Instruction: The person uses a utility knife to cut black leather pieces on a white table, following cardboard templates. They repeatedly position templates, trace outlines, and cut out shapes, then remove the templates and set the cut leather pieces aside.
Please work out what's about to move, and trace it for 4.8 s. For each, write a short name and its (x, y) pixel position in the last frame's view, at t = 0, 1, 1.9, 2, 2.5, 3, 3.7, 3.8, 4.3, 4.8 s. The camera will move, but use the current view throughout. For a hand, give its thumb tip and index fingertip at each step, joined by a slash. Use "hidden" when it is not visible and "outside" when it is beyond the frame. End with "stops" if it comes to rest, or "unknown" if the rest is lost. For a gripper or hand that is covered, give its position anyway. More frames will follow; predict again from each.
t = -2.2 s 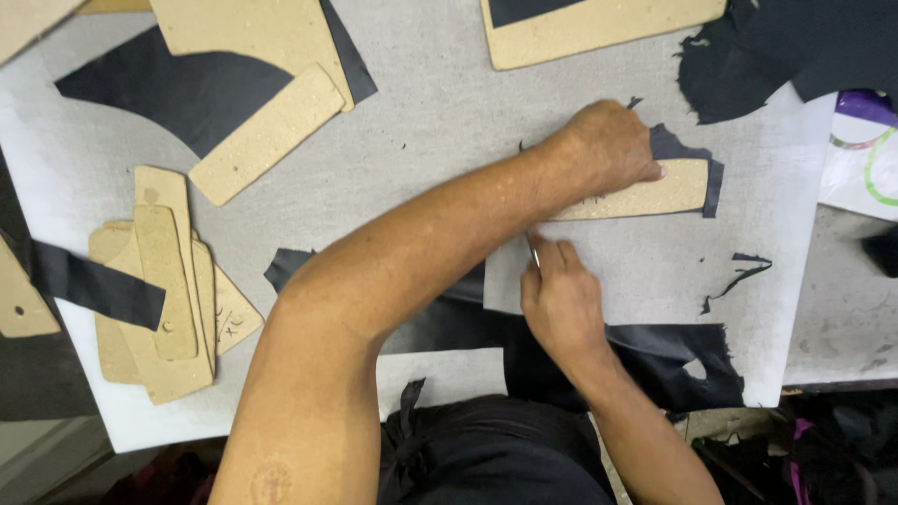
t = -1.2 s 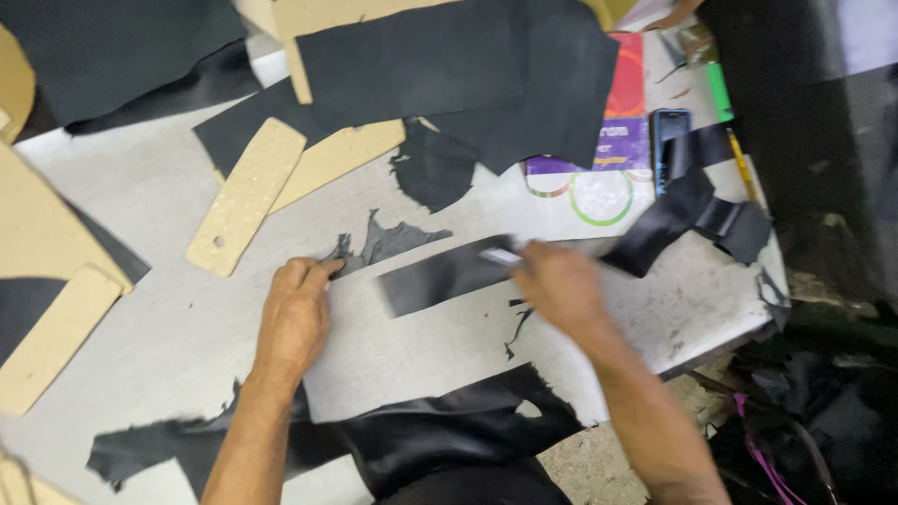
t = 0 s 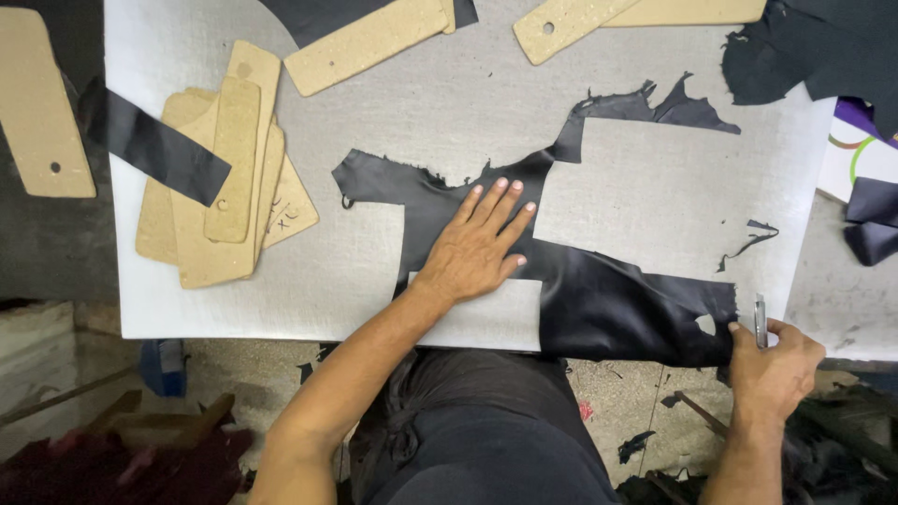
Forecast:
utility knife: (761, 323) (571, 118) (492, 178) (445, 200) (522, 158) (536, 159) (436, 266) (432, 267) (461, 279) (450, 268)
short rectangular cardboard template: (582, 17) (529, 124) (471, 213) (469, 214) (474, 213) (471, 214) (493, 205) (496, 205) (492, 220) (484, 214)
left hand: (529, 262)/(531, 200) (410, 274)/(373, 239) (543, 267)/(488, 222) (543, 267)/(487, 225) (539, 271)/(486, 226) (532, 239)/(510, 186) (488, 198)/(493, 197) (486, 200)/(502, 196) (466, 220)/(505, 194) (446, 226)/(492, 192)
right hand: (729, 323)/(766, 328) (584, 110)/(572, 107) (522, 181)/(494, 171) (478, 202)/(445, 194) (544, 162)/(510, 158) (564, 177)/(546, 154) (443, 278)/(435, 256) (432, 275)/(424, 254) (498, 285)/(461, 271) (474, 269)/(453, 264)

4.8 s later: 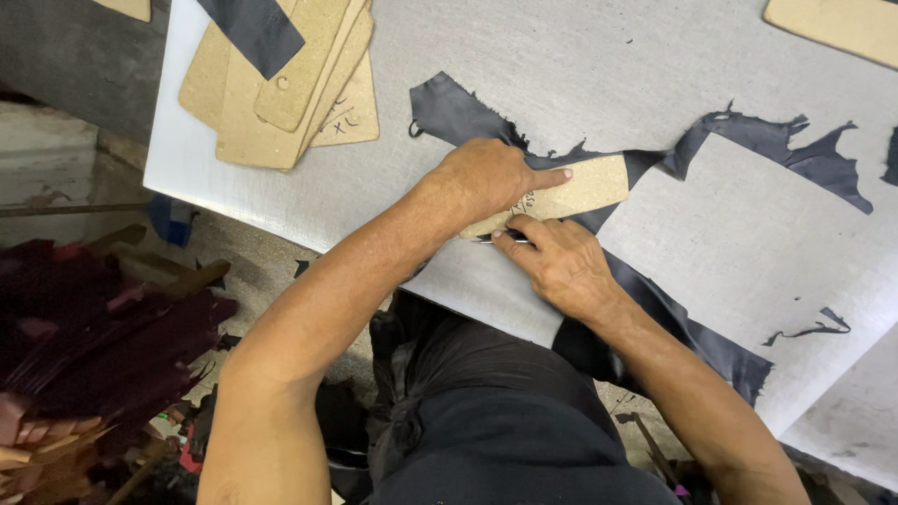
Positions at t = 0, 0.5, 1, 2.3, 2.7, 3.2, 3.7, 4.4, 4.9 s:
utility knife: (494, 238) (522, 231) (649, 221) (820, 410) outside (804, 411) (794, 353) (783, 291) (764, 311)
short rectangular cardboard template: (550, 195) (548, 195) (526, 116) hidden (399, 92) stops
black leather strip: hidden hidden (539, 198) (807, 377) (807, 360) (851, 378) outside outside outside
long jagged black leather offcut: hidden hidden hidden (671, 116) (671, 116) (671, 116) (671, 116) (513, 154) (524, 167)
small thin black leather scrap: (814, 328) (814, 328) (814, 328) (814, 328) (814, 328) (814, 328) (814, 328) (761, 310) (739, 298)
left hand: (503, 190)/(566, 173) (494, 205)/(559, 179) (463, 176)/(488, 138) (777, 347)/(770, 338) (752, 321)/(746, 305) (773, 344)/(795, 321) (873, 409)/(893, 386) (484, 162)/(488, 155) (486, 167)/(482, 153)
right hand: (518, 249)/(499, 235) (559, 237)/(530, 219) (630, 217)/(646, 200) (807, 398)/(828, 400) outside (784, 399)/(824, 386) (825, 430)/(843, 421) (761, 299)/(778, 288) (759, 339)/(773, 338)

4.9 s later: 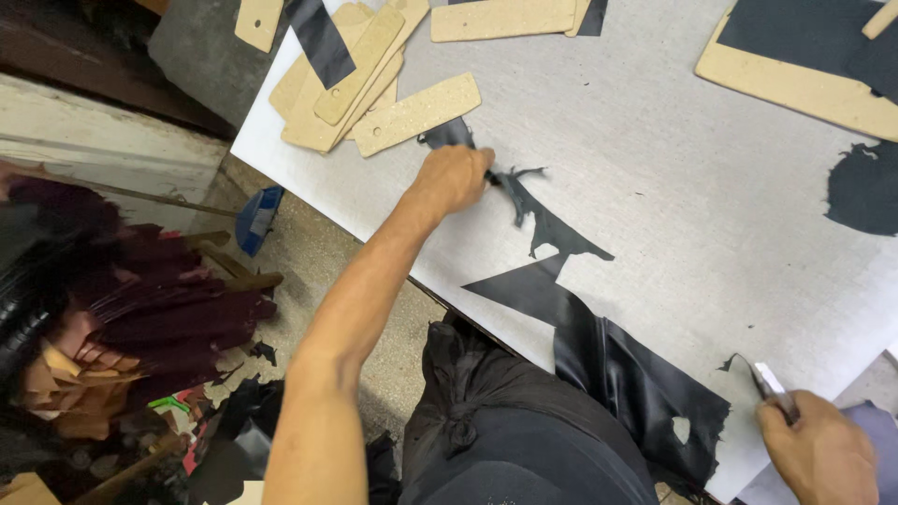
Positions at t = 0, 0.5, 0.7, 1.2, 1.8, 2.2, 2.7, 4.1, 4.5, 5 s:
utility knife: (773, 389) (734, 457) (711, 441) (731, 461) (757, 487) (754, 501) outside (554, 294) (575, 277) (727, 246)
large ragged black leather hide: (624, 372) (627, 386) (628, 388) (607, 335) (641, 260) (655, 287) (683, 339) (672, 306) (672, 306) (671, 316)
left hand: (483, 187)/(481, 178) (423, 321)/(410, 317) (536, 301)/(518, 280) (477, 187)/(457, 174) (424, 104)/(425, 86) (586, 196)/(610, 141) (619, 263)/(639, 192) (505, 269)/(535, 222) (505, 243)/(522, 199) (564, 258)/(557, 184)
right hand: (766, 417)/(786, 423) (707, 459)/(751, 462) (684, 433)/(708, 455) (849, 439)/(891, 458) (718, 462)/(762, 485) (729, 489)/outside outside (554, 301)/(583, 261) (554, 276)/(599, 245) (701, 248)/(754, 222)

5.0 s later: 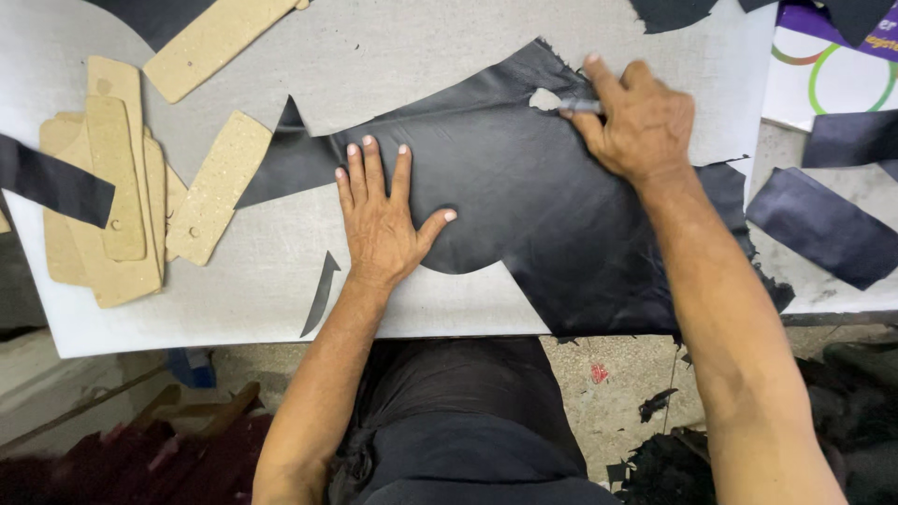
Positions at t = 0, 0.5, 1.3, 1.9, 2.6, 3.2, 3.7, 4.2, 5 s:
utility knife: (579, 107) (575, 84) (579, 64) (604, 66) (609, 62) (613, 58) (621, 20) (536, 312) (583, 243)
large ragged black leather hide: (575, 203) (560, 189) (560, 194) (610, 233) stops
large curved cardboard template: outside outside outside outside outside outside (155, 15) (428, 289) (508, 188)
left hand: (455, 216)/(401, 153) (625, 272)/(612, 178) (418, 211)/(399, 130) (456, 89)/(445, 23) (197, 162)/(172, 138) unknown
right hand: (560, 123)/(586, 70) (569, 79)/(598, 52) (582, 63)/(605, 46) (598, 61)/(625, 44) unknown

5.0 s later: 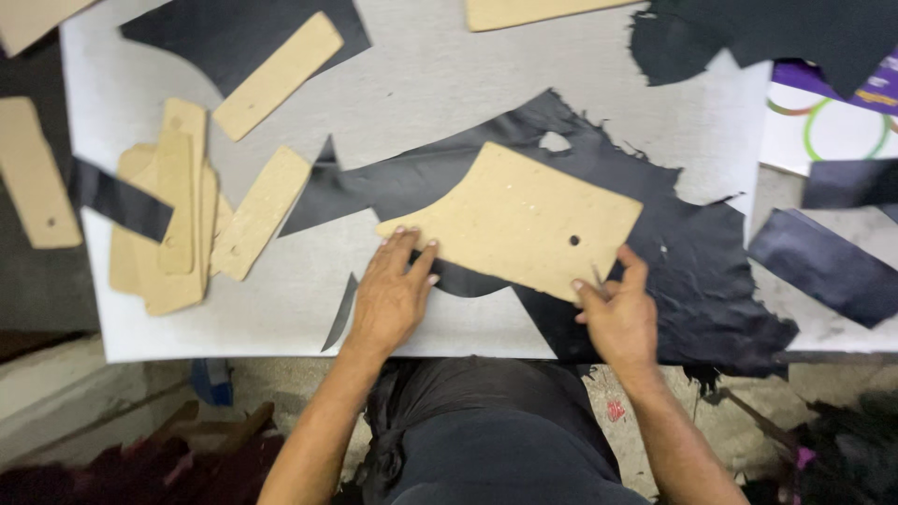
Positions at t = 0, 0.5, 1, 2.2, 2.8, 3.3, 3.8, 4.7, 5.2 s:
utility knife: (598, 278) (590, 285) (597, 279) (635, 263) (409, 210) (511, 169) (519, 132) (647, 218) (609, 302)
large curved cardboard template: (526, 222) (510, 222) (523, 210) (539, 207) (568, 195) (556, 224) (549, 219) (536, 215) (547, 212)
left hand: (434, 278)/(430, 243) (431, 287)/(433, 251) (440, 280)/(440, 243) (493, 294)/(460, 235) (504, 286)/(472, 234) (500, 280)/(474, 235) (495, 252)/(476, 191) (488, 252)/(471, 184) (495, 250)/(483, 180)
right hand: (582, 290)/(623, 258) (582, 295)/(615, 252) (595, 285)/(622, 238) (619, 268)/(660, 224) (434, 223)/(398, 207) (549, 161)/(508, 168) (559, 146)/(531, 131) (635, 241)/(653, 217) (603, 306)/(618, 285)

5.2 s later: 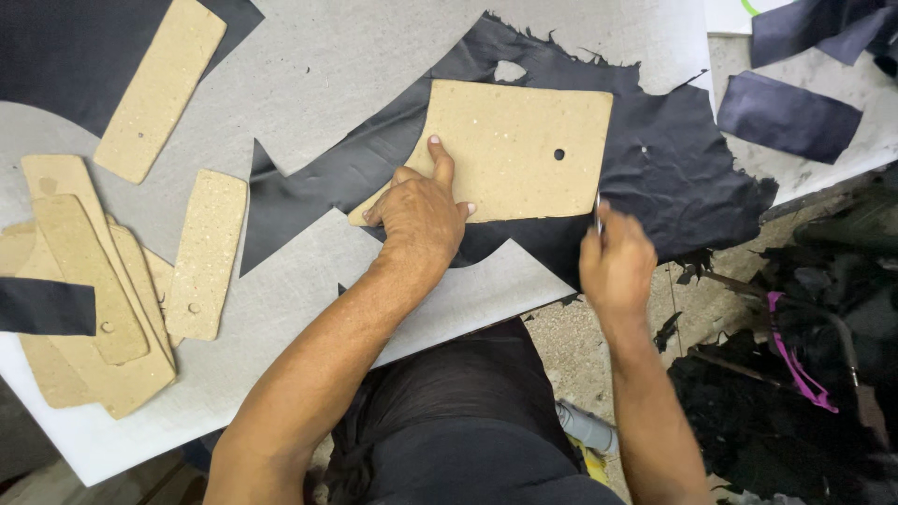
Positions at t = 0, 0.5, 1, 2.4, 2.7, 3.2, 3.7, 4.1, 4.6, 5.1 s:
utility knife: (599, 217) (498, 230) (380, 222) (541, 183) (561, 238) (574, 322) (644, 232) (564, 117) (587, 157) (657, 61)
large curved cardboard template: (505, 151) (511, 148) (509, 145) (321, 180) (316, 158) stops
long narrow cardboard template: (160, 88) (160, 88) (160, 88) (160, 88) (155, 78) (10, 58) outside stops
curved black leather panel: (84, 53) (84, 53) (84, 53) (84, 53) (84, 53) (19, 11) (544, 273) (494, 152) (506, 192) (562, 96)
curved black leather panel: hidden hidden hidden (505, 150) (505, 150) (505, 150) (505, 150) (515, 149) (527, 146) (577, 27)
left hand: (472, 205)/(435, 136) (395, 158)/(444, 130) (373, 170)/(432, 135) (240, 232)/(209, 211) (250, 63)/(246, 20) outside (478, 281)/(487, 263) (414, 140)/(399, 125) (435, 167)/(405, 113) (514, 114)/(432, 30)
right hand: (595, 224)/(602, 198) (519, 244)/(510, 227) (412, 239)/(393, 214) (545, 185)/(538, 164) (551, 228)/(547, 213) (558, 300)/(562, 283) (614, 236)/(617, 237) (552, 143)/(590, 96) (574, 165)/(575, 148) (666, 18)/outside

